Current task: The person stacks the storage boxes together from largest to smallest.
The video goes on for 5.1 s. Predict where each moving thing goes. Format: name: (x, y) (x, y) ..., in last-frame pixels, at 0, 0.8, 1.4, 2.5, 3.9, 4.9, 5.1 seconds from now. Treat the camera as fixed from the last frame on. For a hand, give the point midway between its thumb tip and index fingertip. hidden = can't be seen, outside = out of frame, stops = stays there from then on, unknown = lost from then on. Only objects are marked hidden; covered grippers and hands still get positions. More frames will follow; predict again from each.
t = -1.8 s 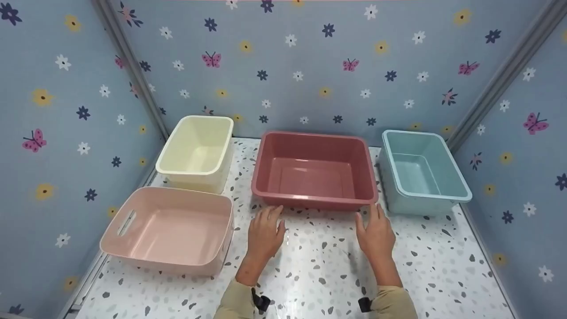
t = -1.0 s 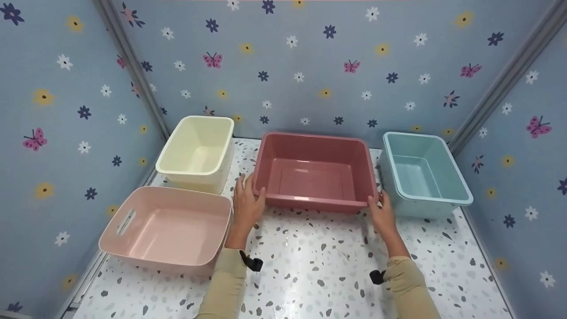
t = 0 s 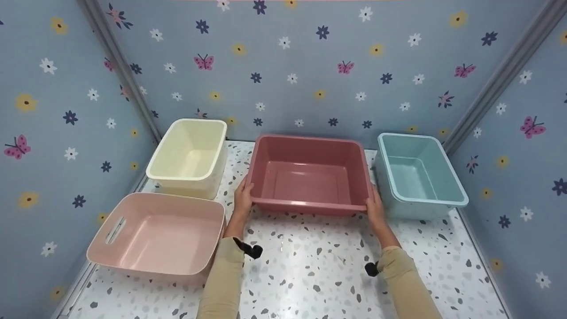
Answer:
large dark red plastic tub: (308, 176) (313, 186) (314, 190) stops
light pink box with handle slots: (159, 237) (159, 237) (159, 237) (159, 237) (171, 238) (179, 239) (181, 239)
left hand: (245, 174) (243, 184) (245, 190) (241, 202) (117, 203) (123, 221) (125, 222)
right hand: (362, 186) (373, 201) (372, 205) (373, 207) (323, 213) (236, 237) (229, 238)

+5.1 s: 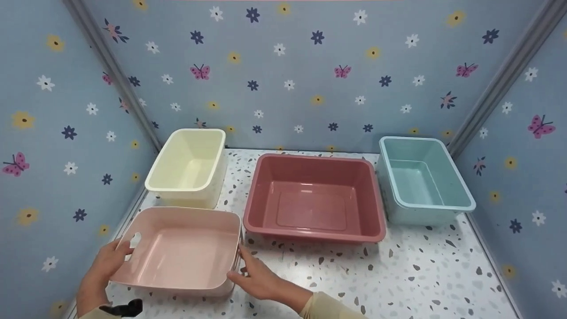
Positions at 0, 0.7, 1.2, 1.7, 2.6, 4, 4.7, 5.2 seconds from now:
light pink box with handle slots: (180, 251) (177, 252) (173, 236) (169, 225) (243, 176) (315, 168) (314, 174) (315, 178)
left hand: (124, 235) (119, 236) (106, 223) (96, 213) (173, 161) (253, 149) (256, 158) (262, 160)
right hand: (226, 250) (223, 252) (229, 238) (233, 227) (304, 173) (367, 167) (359, 167) (357, 172)

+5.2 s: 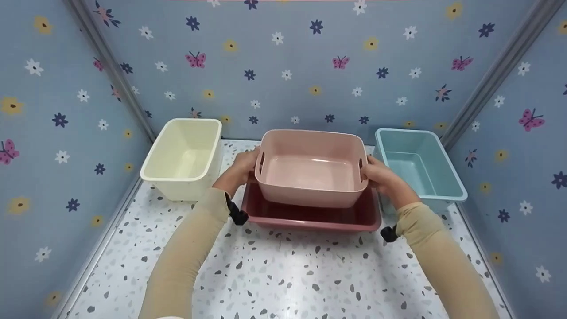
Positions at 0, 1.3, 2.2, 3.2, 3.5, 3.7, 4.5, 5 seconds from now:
light pink box with handle slots: (312, 168) (311, 177) (312, 181) stops
left hand: (259, 150) (269, 159) (267, 165) (264, 165) (261, 163) (265, 161) (268, 178) (266, 178)
right hand: (354, 163) (348, 175) (348, 181) (347, 177) (348, 178) (348, 182) (351, 197) (352, 201)

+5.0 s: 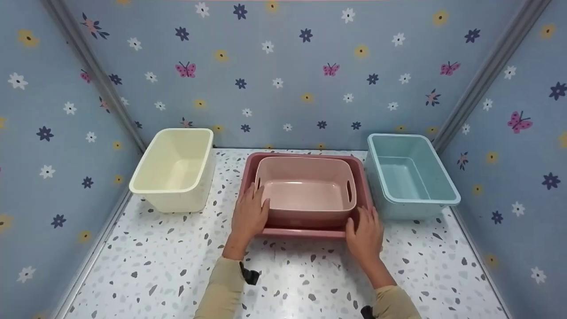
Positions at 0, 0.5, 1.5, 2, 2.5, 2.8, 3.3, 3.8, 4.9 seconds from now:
light blue plastic box: (409, 175) (409, 175) (409, 174) (410, 177) (411, 184) (413, 189) (415, 198) (416, 205) (417, 217)
right hand: (347, 208) (348, 210) (381, 190) (380, 195) (382, 205) (383, 212) (386, 223) (383, 232) (386, 252)

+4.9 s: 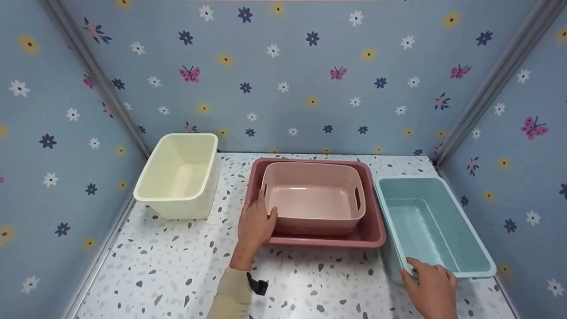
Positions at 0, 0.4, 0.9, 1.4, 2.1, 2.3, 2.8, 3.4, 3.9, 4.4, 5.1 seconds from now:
light blue plastic box: (430, 228) (432, 233) (432, 235) (434, 236) (437, 238) (435, 237) (433, 237) (440, 234) (467, 217) (466, 196) (408, 167)
left hand: (262, 194) (265, 195) (292, 190) (354, 181) (388, 189) (388, 184) (390, 185) (395, 180) (403, 164) (390, 144) (329, 134)
right hand: (396, 262) (398, 270) (426, 266) (447, 280) (454, 285) (446, 284) (435, 283) (445, 282) (490, 262) (510, 237) (471, 193)

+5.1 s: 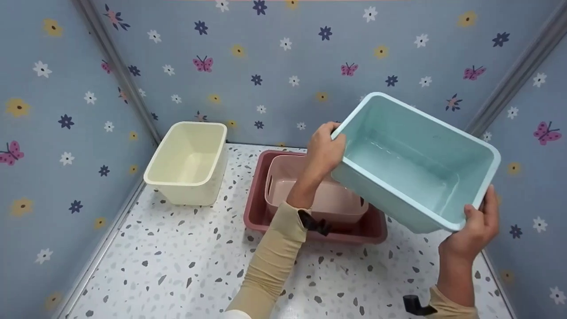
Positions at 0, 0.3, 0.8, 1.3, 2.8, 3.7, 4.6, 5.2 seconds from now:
light blue plastic box: (412, 164) (387, 156) (348, 153) (329, 158) (323, 170) (322, 173) (318, 179) (317, 180)
left hand: (336, 127) (312, 128) (275, 136) (259, 141) (262, 156) (264, 160) (265, 169) (265, 174)
right hand: (474, 193) (450, 175) (411, 156) (385, 154) (369, 165) (365, 171) (361, 179) (359, 181)

